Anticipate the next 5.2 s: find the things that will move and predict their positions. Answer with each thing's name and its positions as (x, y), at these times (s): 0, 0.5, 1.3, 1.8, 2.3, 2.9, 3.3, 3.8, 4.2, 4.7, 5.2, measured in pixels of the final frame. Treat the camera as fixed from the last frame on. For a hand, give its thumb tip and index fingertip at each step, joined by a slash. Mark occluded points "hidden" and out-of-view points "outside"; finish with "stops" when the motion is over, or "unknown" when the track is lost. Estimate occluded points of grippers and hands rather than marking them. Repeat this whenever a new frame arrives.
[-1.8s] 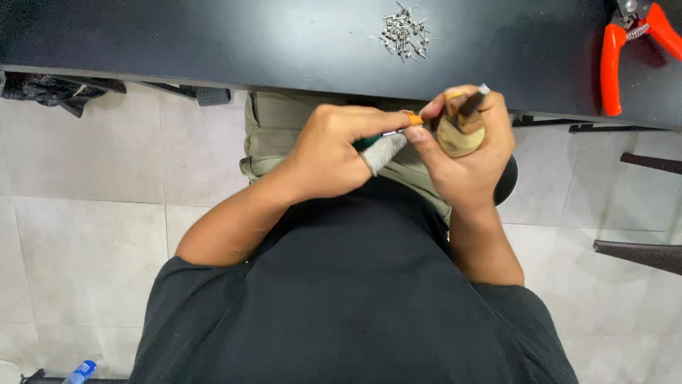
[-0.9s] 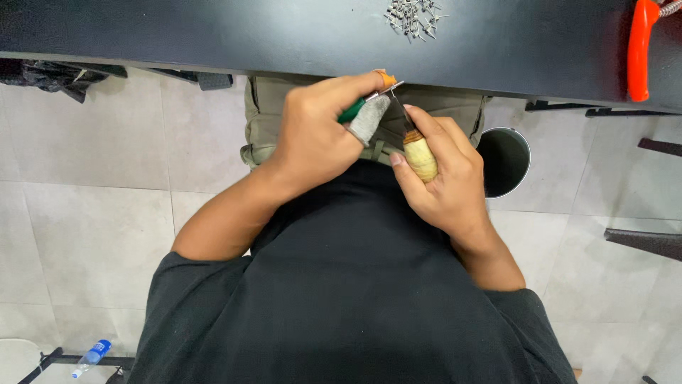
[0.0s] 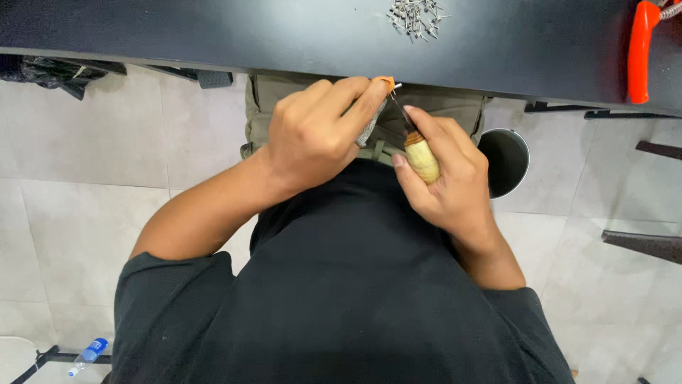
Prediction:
wooden-handled knife: (415, 141) (411, 137) (411, 138) (420, 137) (416, 140) (401, 142) (423, 172) (434, 201) stops
yellow and black pliers: hidden hidden hidden hidden hidden hidden (434, 145) (430, 188) (429, 189) (427, 193) (441, 188)
small metal pin: (394, 91) (392, 90) (392, 95) (389, 88) (388, 98) (374, 104) (372, 144) (369, 211) stops
left hand: (346, 92)/(385, 80) (388, 102)/(399, 91) (373, 112)/(391, 87) (364, 105)/(376, 83) (358, 115)/(377, 98) (368, 109)/(365, 96) (362, 178)/(357, 160) (352, 209)/(351, 211) (358, 205)/(348, 205) (351, 206)/(347, 212) (353, 210)/(349, 212)
right hand: (400, 152)/(409, 110) (398, 149)/(407, 107) (396, 155)/(402, 110) (403, 155)/(411, 108) (403, 156)/(407, 112) (397, 153)/(396, 112) (427, 178)/(415, 144) (420, 176)/(399, 184) (414, 185)/(397, 185) (411, 190)/(397, 187) (419, 187)/(405, 184)

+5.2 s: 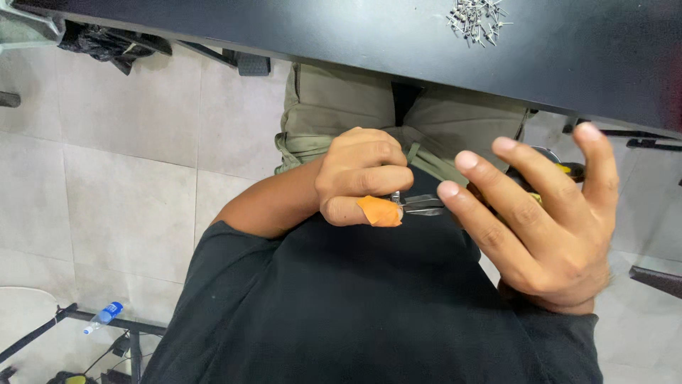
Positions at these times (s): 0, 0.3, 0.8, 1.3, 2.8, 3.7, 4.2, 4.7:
wooden-handled knife: (477, 206) (477, 209) (478, 200) (474, 204) (569, 110) (466, 142) stops
yellow and black pliers: (485, 192) (473, 197) (489, 188) (478, 191) (555, 93) hidden hidden hidden
left hand: (392, 204)/(387, 206) (392, 204)/(388, 207) (390, 201)/(383, 204) (384, 204)/(377, 201) (453, 116)/(494, 114) (441, 106)/(456, 81) (424, 89)/(455, 76) (439, 102)/(456, 90)
right hand: (462, 189)/(447, 185) (462, 188)/(445, 186) (456, 181)/(453, 176) (454, 187)/(449, 177) (494, 118)/(532, 93) (443, 153)/(463, 110) (444, 153)/(461, 110) (449, 142)/(465, 106)

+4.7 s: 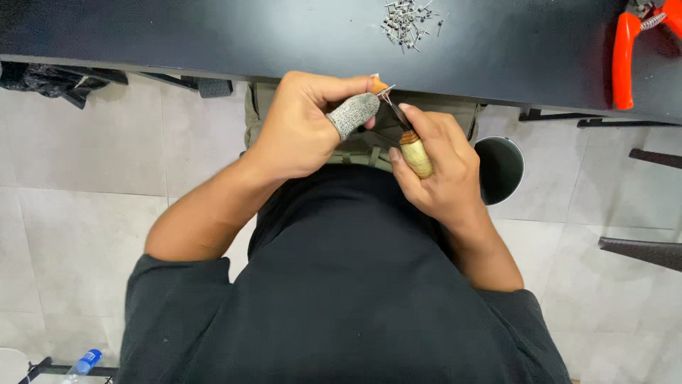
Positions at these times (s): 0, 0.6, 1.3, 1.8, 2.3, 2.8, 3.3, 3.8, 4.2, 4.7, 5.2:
wooden-handled knife: (408, 139) (415, 141) (412, 144) (407, 140) (413, 140) (409, 149) (412, 148) (441, 206) (434, 206) (562, 47) (455, 1)
yellow and black pliers: hidden hidden hidden hidden hidden hidden (427, 121) (438, 190) (429, 194) hidden hidden
green-handled tool: hidden hidden (343, 108) (346, 117) (348, 128) (355, 148) hidden hidden hidden hidden hidden
small metal pin: (386, 93) (392, 93) (385, 89) (389, 94) (388, 96) (382, 103) (375, 111) (367, 212) (365, 212) hidden hidden
left hand: (379, 107)/(393, 95) (341, 95)/(384, 83) (371, 103)/(385, 79) (373, 113)/(387, 90) (358, 111)/(375, 99) (375, 108)/(379, 111) (370, 118)/(364, 103) (356, 211)/(346, 223) (337, 214)/(339, 214) (316, 134)/(294, 103) outside
right hand: (397, 144)/(405, 108) (401, 152)/(410, 109) (397, 161)/(405, 115) (394, 157)/(401, 114) (398, 158)/(406, 113) (398, 163)/(401, 122) (415, 138)/(411, 111) (426, 183)/(408, 186) (412, 187)/(398, 190) (489, 61)/outside (458, 27)/outside

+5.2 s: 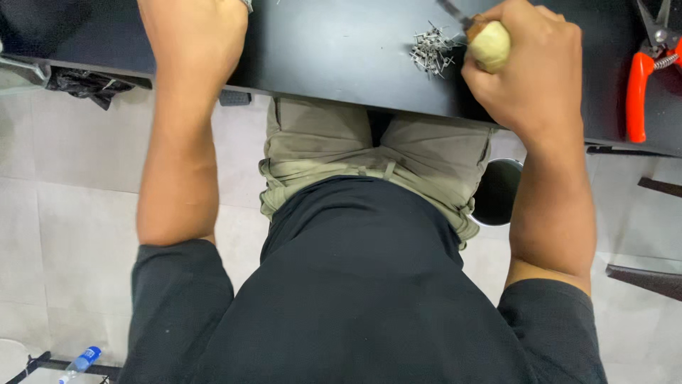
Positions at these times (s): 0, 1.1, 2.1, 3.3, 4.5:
wooden-handled knife: (477, 34) (501, 155) (430, 163) stops
small metal pin: hidden (455, 141) (415, 118) stops
left hand: (224, 2)/(203, 7) (420, 154)/(444, 142) (403, 132)/(419, 109) (397, 124)/(411, 112) (390, 131)/(411, 114)
right hand: (480, 57)/(480, 33) (451, 139)/(480, 129) (412, 176)/(427, 137) (416, 171)/(425, 135) (413, 179)/(425, 141)

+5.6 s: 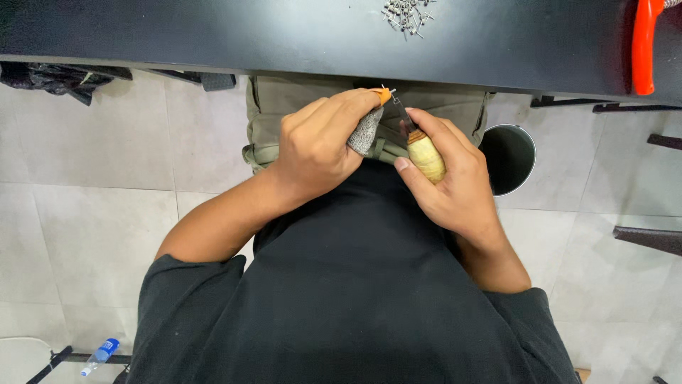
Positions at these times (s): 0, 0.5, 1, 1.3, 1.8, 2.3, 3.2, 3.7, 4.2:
wooden-handled knife: (417, 138) (408, 144) (401, 148) (425, 175) (444, 211) (442, 198) (508, 11) outside hidden
yellow and black pliers: hidden hidden hidden (436, 142) (439, 194) (445, 177) hidden hidden hidden
green-handled tool: hidden hidden (339, 135) hidden hidden hidden outside (223, 36) (306, 92)
small metal pin: (391, 95) (374, 108) (372, 143) (370, 168) (367, 220) (367, 203) outside hidden hidden
pile of small metal pins: (406, 14) (406, 14) (406, 14) (406, 14) (406, 14) (406, 14) (430, 8) (410, 16) (424, 6)
left hand: (358, 104)/(379, 97) (371, 119)/(367, 94) (362, 117)/(365, 96) (360, 170)/(350, 157) (358, 214)/(346, 229) (335, 215)/(343, 193) outside outside (339, 81)/(342, 49)
right hand: (402, 159)/(408, 111) (395, 161)/(399, 120) (398, 156)/(396, 120) (428, 154)/(416, 139) (421, 193)/(407, 194) (423, 186)/(414, 174) (509, 32)/outside (405, 0)/outside unknown

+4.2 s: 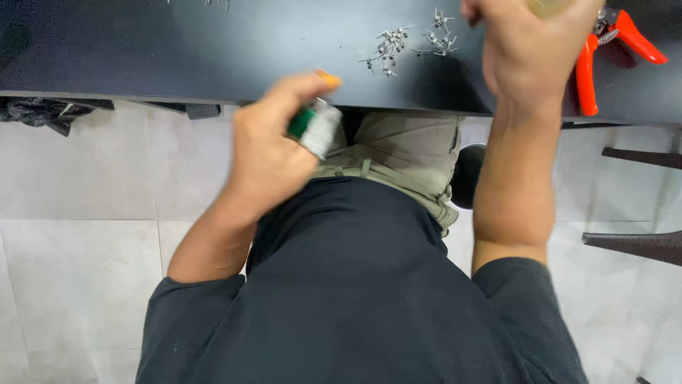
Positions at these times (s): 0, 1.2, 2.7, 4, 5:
wooden-handled knife: hidden (457, 145) (412, 152) (409, 160) (401, 156)
yellow and black pliers: hidden (447, 129) (403, 136) (399, 140) hidden
green-handled tool: (302, 121) (368, 165) (348, 139) stops
small metal pin: hidden (413, 152) (386, 119) stops
left hand: (330, 110)/(333, 85) (391, 162)/(410, 148) (380, 131)/(393, 115) (379, 133)/(388, 115) (376, 131)/(384, 111)

